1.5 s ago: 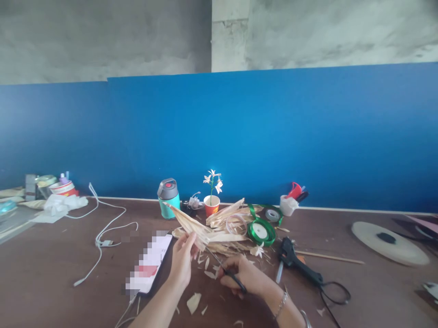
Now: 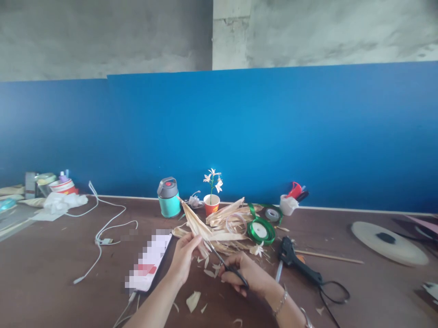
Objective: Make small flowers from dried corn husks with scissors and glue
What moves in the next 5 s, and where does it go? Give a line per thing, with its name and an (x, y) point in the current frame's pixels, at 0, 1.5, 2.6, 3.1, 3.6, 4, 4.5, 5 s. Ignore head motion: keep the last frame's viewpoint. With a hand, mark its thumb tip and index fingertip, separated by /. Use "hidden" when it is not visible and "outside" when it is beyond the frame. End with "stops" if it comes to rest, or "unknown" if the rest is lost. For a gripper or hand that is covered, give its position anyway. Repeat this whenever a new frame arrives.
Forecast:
black-handled scissors: (227, 266) (231, 267) (232, 249) (228, 251) (229, 251) (229, 249) stops
long dried corn husk: (196, 223) (196, 223) (207, 223) (202, 240) (191, 245) stops
small corn husk petal: hidden hidden hidden (205, 263) (207, 256) (220, 254) stops
left hand: (204, 235)/(205, 242) (202, 234)/(204, 240) (209, 234)/(205, 226) (194, 266)/(206, 271) (210, 248)/(211, 250) (222, 249)/(221, 245) (220, 251)/(221, 247) (216, 255)/(219, 261)
right hand: (222, 278)/(219, 279) (229, 278)/(225, 278) (230, 251)/(240, 256) (229, 261)/(238, 261) (234, 261)/(236, 255) (235, 254)/(235, 256) (224, 256)/(217, 260) (225, 253)/(223, 259)

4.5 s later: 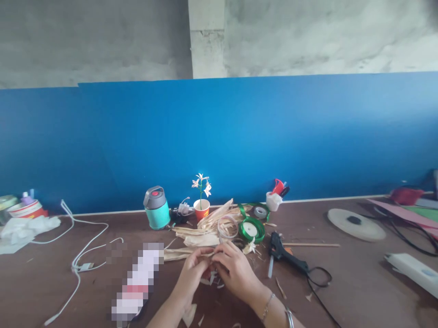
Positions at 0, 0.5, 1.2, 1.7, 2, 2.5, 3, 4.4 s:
left hand: (213, 257)/(214, 252) (210, 261)/(213, 267) (208, 260)/(211, 268) (208, 259)/(211, 247) (209, 258)/(212, 262) (208, 259)/(211, 266) (205, 254)/(209, 259) (208, 253)/(209, 265)
right hand: (217, 261)/(211, 266) (219, 258)/(217, 264) (220, 258)/(219, 265) (220, 254)/(219, 259) (219, 256)/(217, 260) (221, 257)/(220, 263) (226, 255)/(218, 245) (218, 264)/(213, 261)

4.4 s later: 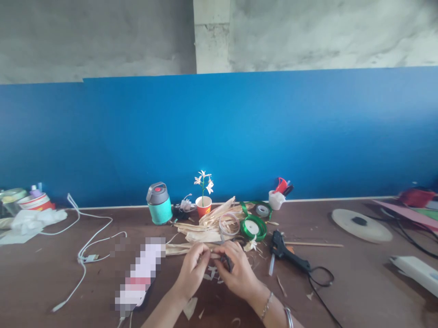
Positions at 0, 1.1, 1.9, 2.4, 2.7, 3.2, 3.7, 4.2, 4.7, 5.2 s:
black-handled scissors: (223, 253) (225, 251) (226, 251) (224, 251) (223, 252) (214, 261) stops
small corn husk petal: (214, 255) (206, 246) (202, 245) (196, 238) (196, 238) (201, 240) stops
left hand: (210, 249)/(210, 261) (208, 245)/(207, 252) (202, 241)/(203, 248) (199, 240)/(196, 240) (200, 241)/(197, 239) (206, 245)/(204, 243) (206, 246)/(203, 246) stops
right hand: (219, 260)/(214, 257) (230, 260)/(231, 251) (236, 263)/(230, 243) (230, 261)/(224, 251) (218, 260)/(218, 253) (203, 271)/(208, 261) (209, 270)/(209, 262) (210, 270)/(209, 264) stops

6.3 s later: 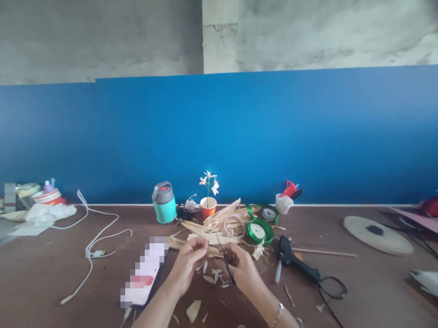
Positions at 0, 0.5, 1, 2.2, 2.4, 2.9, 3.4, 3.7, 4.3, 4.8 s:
black-handled scissors: (225, 259) (234, 249) (228, 252) (217, 263) (217, 263) (217, 263) (218, 263) (222, 257) (229, 250) (228, 255)
small corn husk petal: (207, 244) (218, 256) (216, 253) (207, 245) (207, 245) (206, 245) (206, 245) (208, 247) (216, 255) hidden
left hand: (209, 250)/(207, 247) (224, 262)/(221, 256) (218, 251)/(215, 260) (207, 242)/(207, 251) (206, 241)/(207, 250) (207, 242)/(206, 251) (207, 243)/(205, 252) (207, 242)/(206, 250) (217, 251)/(217, 260) (215, 274)/(218, 276)
right hand: (214, 263)/(218, 257) (221, 252)/(228, 246) (216, 261)/(223, 252) (207, 275)/(213, 268) (207, 273)/(213, 267) (208, 271)/(215, 267) (206, 276)/(215, 268) (211, 265)/(219, 258) (219, 258)/(224, 252) (232, 269)/(226, 256)

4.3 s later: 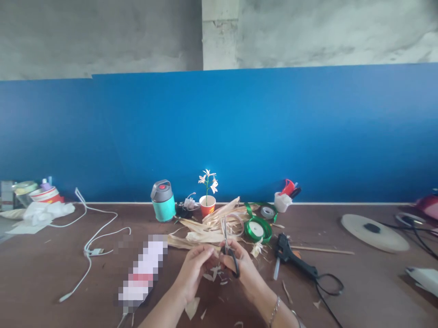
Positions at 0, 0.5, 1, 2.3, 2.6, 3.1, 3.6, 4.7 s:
black-handled scissors: (228, 248) (227, 253) (230, 247) (235, 238) stops
small corn husk petal: hidden hidden (213, 261) (219, 253) stops
left hand: (215, 249)/(215, 258) (214, 272)/(216, 273) (211, 259)/(214, 261) (219, 258)/(219, 256) (216, 256)/(219, 257) (215, 257)/(216, 263) (213, 259)/(214, 267) (213, 256)/(216, 263)
right hand: (217, 256)/(223, 250) (231, 266)/(224, 254) (235, 254)/(228, 244) (224, 250)/(222, 256) (222, 250)/(222, 257) (221, 257)/(220, 259) (224, 259)/(223, 267) (225, 257)/(223, 264)

